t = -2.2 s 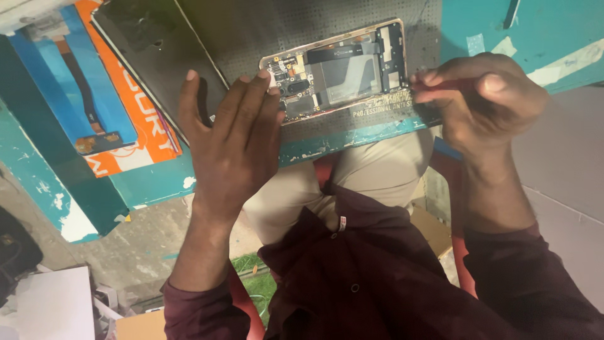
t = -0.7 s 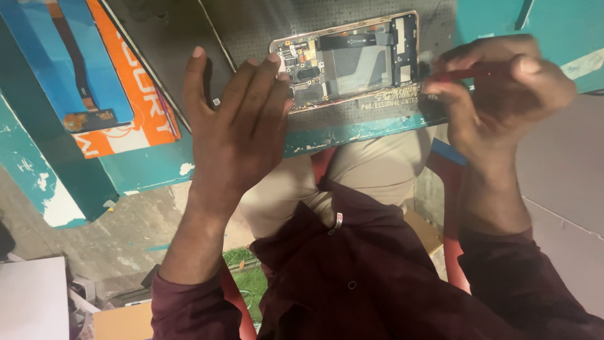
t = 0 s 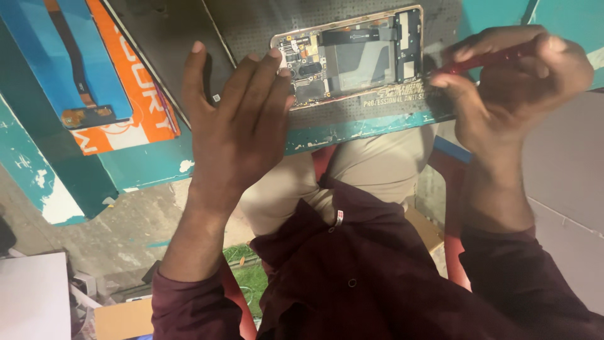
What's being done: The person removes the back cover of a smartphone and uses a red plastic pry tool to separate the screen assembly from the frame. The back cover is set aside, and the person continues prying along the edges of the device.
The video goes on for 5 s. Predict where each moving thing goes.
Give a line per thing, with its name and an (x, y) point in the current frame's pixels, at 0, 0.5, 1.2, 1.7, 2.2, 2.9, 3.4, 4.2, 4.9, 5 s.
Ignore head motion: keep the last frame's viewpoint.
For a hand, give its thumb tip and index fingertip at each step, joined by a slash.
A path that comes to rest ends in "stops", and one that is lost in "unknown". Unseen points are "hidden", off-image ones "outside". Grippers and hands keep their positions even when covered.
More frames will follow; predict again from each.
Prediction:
red precision screwdriver: (486, 59) (481, 70) (480, 68) (477, 66) (493, 66) (465, 78) (459, 78) (449, 76) (459, 71) (460, 70)
right hand: (430, 84)/(543, 48) (433, 87)/(538, 55) (436, 79)/(537, 53) (429, 83)/(532, 54) (457, 70)/(553, 56) (429, 83)/(515, 75) (420, 87)/(505, 78) (427, 78)/(474, 68) (422, 78)/(503, 60) (420, 89)/(500, 63)

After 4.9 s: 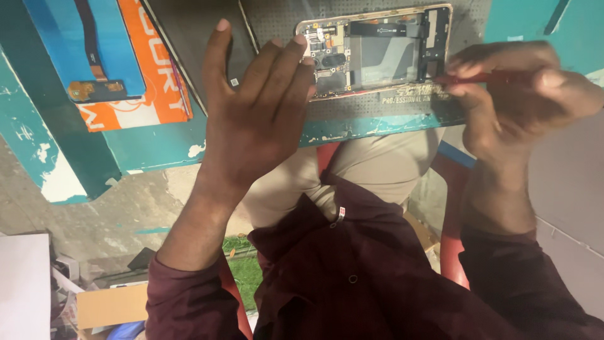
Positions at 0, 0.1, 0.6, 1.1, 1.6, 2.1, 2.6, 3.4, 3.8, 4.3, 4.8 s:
red precision screwdriver: (491, 77) (492, 76) (499, 80) (494, 85) (505, 72) (496, 77) (495, 69) (497, 72) (493, 72) (484, 86) (489, 75)
right hand: (448, 81)/(543, 68) (445, 93)/(539, 72) (447, 87)/(554, 79) (453, 85)/(546, 72) (459, 84)/(564, 64) (449, 88)/(551, 72) (451, 81)/(550, 59) (461, 77)/(553, 55) (455, 74)/(543, 63) (452, 91)/(534, 84) (446, 87)/(540, 65)

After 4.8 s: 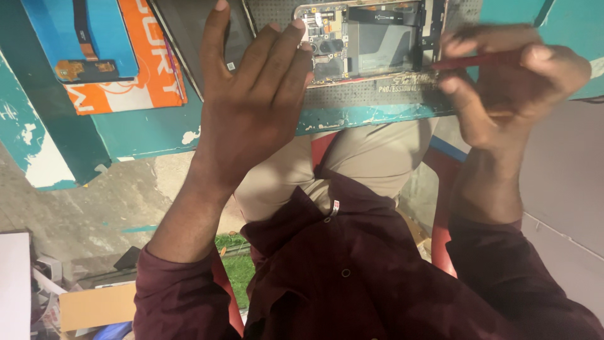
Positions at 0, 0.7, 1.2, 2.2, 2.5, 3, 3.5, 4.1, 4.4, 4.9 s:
red precision screwdriver: (481, 60) (482, 59) (485, 54) (486, 53) (528, 16) outside (528, 11) (515, 20) (504, 19) (506, 18)
left hand: (294, 76)/(293, 56) (291, 76)/(290, 55) (292, 76)/(292, 57) (292, 76)/(291, 55) (294, 73)/(292, 55) (301, 66)/(295, 50) (296, 68)/(298, 51) (298, 65)/(300, 46) stops
right hand: (439, 74)/(530, 47) (441, 74)/(533, 47) (431, 74)/(537, 46) (434, 71)/(543, 43) (479, 23)/outside (485, 4)/outside (464, 31)/outside (468, 27)/(578, 1) (454, 37)/(570, 2) (477, 30)/outside

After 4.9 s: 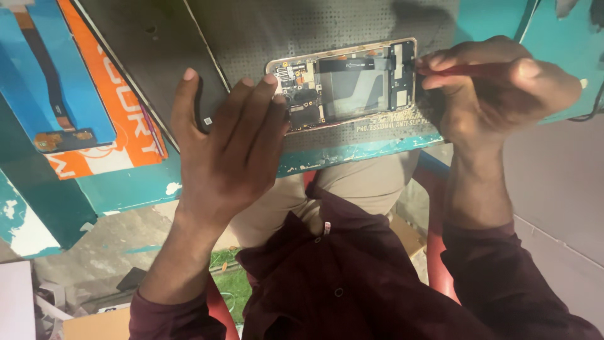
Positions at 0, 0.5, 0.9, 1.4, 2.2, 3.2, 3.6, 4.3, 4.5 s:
red precision screwdriver: (474, 71) (475, 70) (476, 58) (476, 57) (480, 50) (484, 50) (482, 51) (486, 49) (480, 52)
right hand: (448, 77)/(525, 57) (448, 69)/(521, 51) (432, 69)/(527, 47) (431, 71)/(530, 44) (427, 67)/(537, 40) (438, 57)/(547, 36) (436, 59)/(539, 43) (428, 62)/(539, 36) (422, 79)/(533, 44)

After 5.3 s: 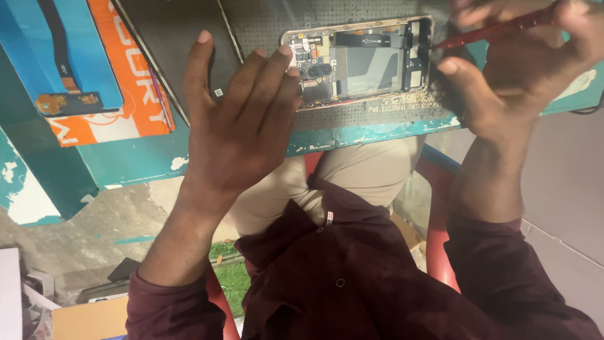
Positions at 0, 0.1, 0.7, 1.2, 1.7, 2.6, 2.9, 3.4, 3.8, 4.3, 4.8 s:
red precision screwdriver: (497, 29) (501, 27) (498, 32) (498, 29) (503, 29) (498, 31) (494, 35) (521, 26) (495, 40) (486, 45) (467, 45)
right hand: (437, 50)/(563, 18) (438, 49)/(561, 20) (441, 49)/(564, 13) (434, 48)/(564, 9) (433, 51)/(563, 18) (438, 49)/(572, 7) (442, 49)/(560, 10) (469, 32)/(602, 13) (441, 44)/(567, 26) (432, 46)/(544, 35) (418, 53)/(528, 40)

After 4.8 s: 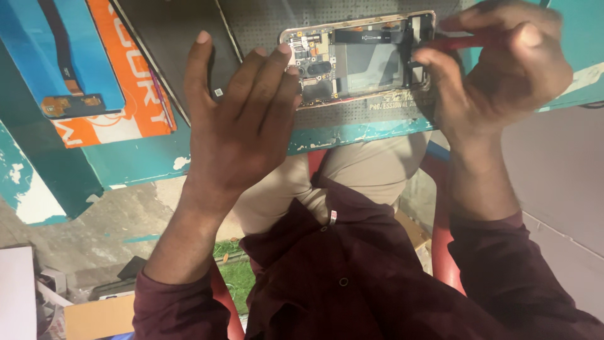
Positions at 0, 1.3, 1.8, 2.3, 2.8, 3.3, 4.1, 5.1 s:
red precision screwdriver: (469, 42) (491, 29) (484, 30) (485, 28) (485, 31) (485, 29) (485, 26) (488, 23)
left hand: (288, 89)/(282, 79) (291, 87)/(285, 77) (286, 92)/(282, 74) (275, 86)/(274, 70) (278, 89)/(277, 72) stops
right hand: (420, 50)/(531, 36) (433, 47)/(537, 19) (431, 45)/(535, 16) (433, 45)/(539, 15) (431, 44)/(539, 13) (429, 42)/(542, 13) (429, 39)/(543, 9) (429, 41)/(551, 9)

